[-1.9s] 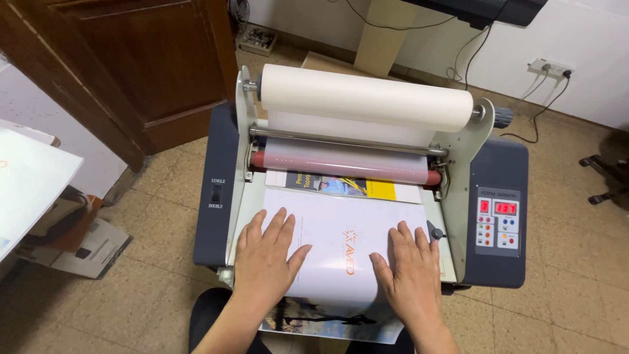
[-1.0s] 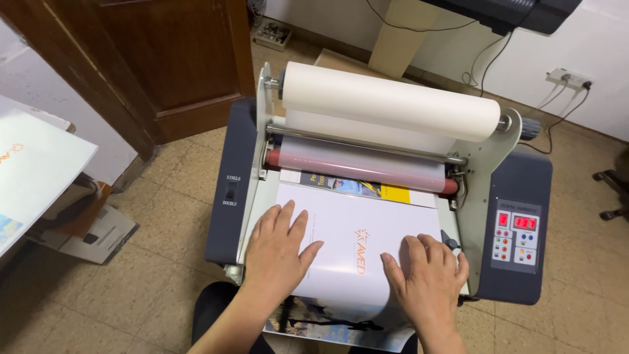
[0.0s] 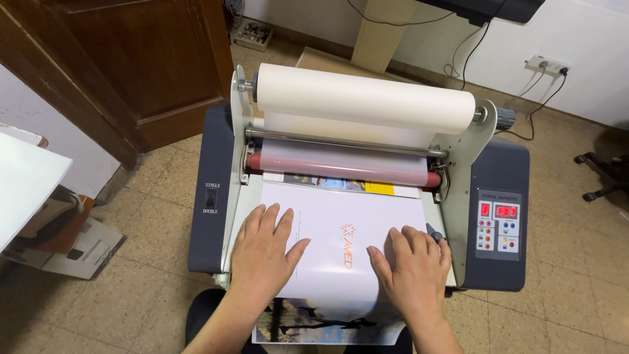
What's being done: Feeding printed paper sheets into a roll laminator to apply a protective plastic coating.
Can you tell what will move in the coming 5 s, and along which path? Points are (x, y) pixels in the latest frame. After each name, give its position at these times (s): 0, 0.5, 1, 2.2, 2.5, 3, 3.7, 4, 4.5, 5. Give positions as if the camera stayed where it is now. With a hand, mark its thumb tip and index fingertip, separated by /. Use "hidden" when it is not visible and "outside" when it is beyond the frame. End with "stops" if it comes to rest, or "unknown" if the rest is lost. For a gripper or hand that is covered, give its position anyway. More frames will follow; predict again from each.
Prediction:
left hand: (306, 242)/(288, 210) (306, 239)/(287, 209) (306, 237)/(287, 206) (306, 231)/(288, 202) (307, 228)/(288, 199) (307, 226)/(288, 197) (307, 222)/(288, 195) (307, 220)/(288, 193) (312, 266)/(304, 242) (316, 274)/(307, 243)
right hand: (372, 252)/(392, 234) (372, 249)/(392, 232) (371, 246)/(392, 229) (371, 240)/(391, 225) (371, 238)/(390, 223) (371, 235)/(391, 221) (370, 232)/(391, 217) (370, 231)/(390, 217) (371, 227)/(391, 216) (355, 294)/(369, 257)

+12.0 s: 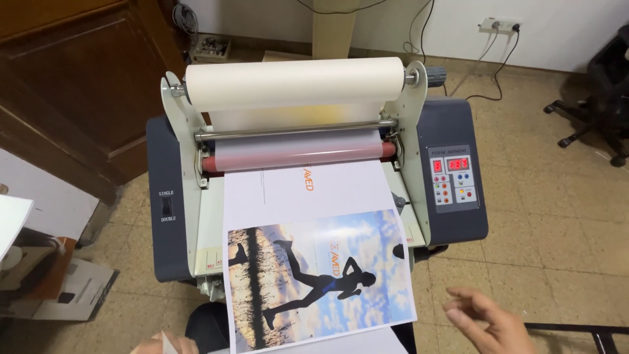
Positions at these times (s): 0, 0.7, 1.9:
AVED sheet with runner photo: (329, 345) (309, 313) (320, 311)
left hand: (157, 346)/outside (203, 303)/(200, 301) (261, 304)/(257, 284)
right hand: (450, 318)/(445, 295) (393, 318)/(393, 299) (390, 311)/(387, 301)

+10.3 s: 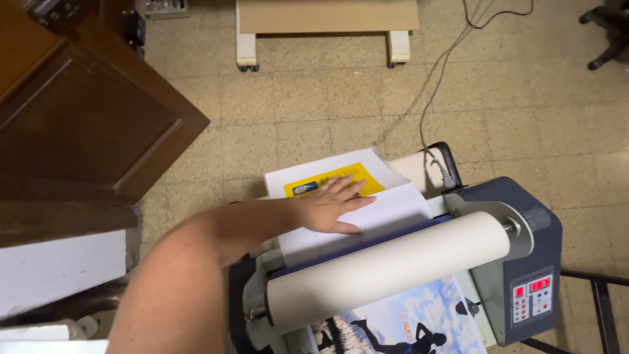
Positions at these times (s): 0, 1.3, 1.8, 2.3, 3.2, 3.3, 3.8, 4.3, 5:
AVED sheet with runner photo: (385, 305) (388, 307) (389, 299) (381, 297) (393, 319) (397, 322) (381, 297) (385, 300) (385, 307)
left hand: (357, 230)/(370, 198) (293, 216)/(296, 213) (281, 217)/(284, 211) (198, 268)/(191, 260) outside outside outside outside outside

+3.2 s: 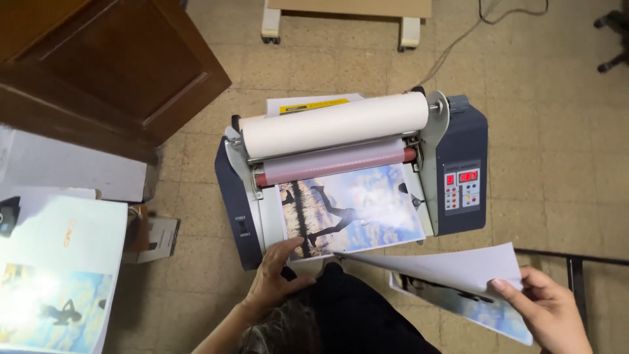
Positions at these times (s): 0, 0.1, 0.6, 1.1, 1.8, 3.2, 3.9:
AVED sheet with runner photo: (452, 280) (454, 276) (407, 276) (401, 272) (360, 259) (373, 259) (386, 313)
left hand: (312, 276)/(300, 242) (317, 275)/(302, 239) (310, 263)/(315, 240) (308, 261)/(312, 240) (294, 262)/(291, 253) (290, 260)/(291, 250) (183, 206)/(193, 211)
right hand: (491, 286)/(491, 282) (497, 284)/(496, 277) (454, 280)/(450, 278) (447, 278)/(444, 273) (428, 264)/(424, 251) (437, 262)/(436, 256) (380, 324)/(393, 339)

